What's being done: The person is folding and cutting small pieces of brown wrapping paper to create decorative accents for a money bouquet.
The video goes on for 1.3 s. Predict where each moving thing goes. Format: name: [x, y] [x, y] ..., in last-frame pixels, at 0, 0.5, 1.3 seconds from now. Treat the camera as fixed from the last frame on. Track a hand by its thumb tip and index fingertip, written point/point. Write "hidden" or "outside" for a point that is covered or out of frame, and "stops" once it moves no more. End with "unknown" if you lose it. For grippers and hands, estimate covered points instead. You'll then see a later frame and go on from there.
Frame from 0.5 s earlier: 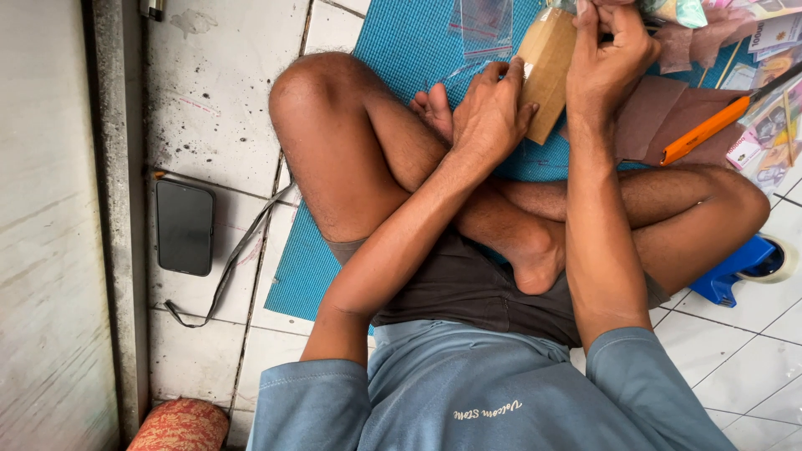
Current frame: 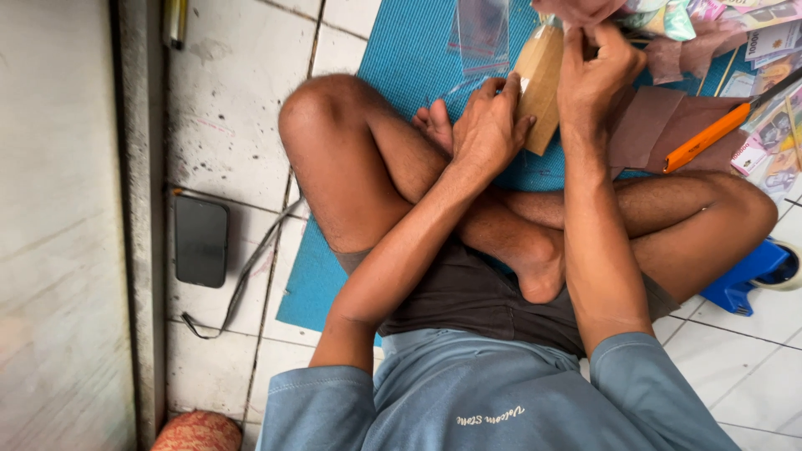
right hand: [579, 25]/[577, 52] [581, 21]/[576, 26] [592, 26]/[584, 37]

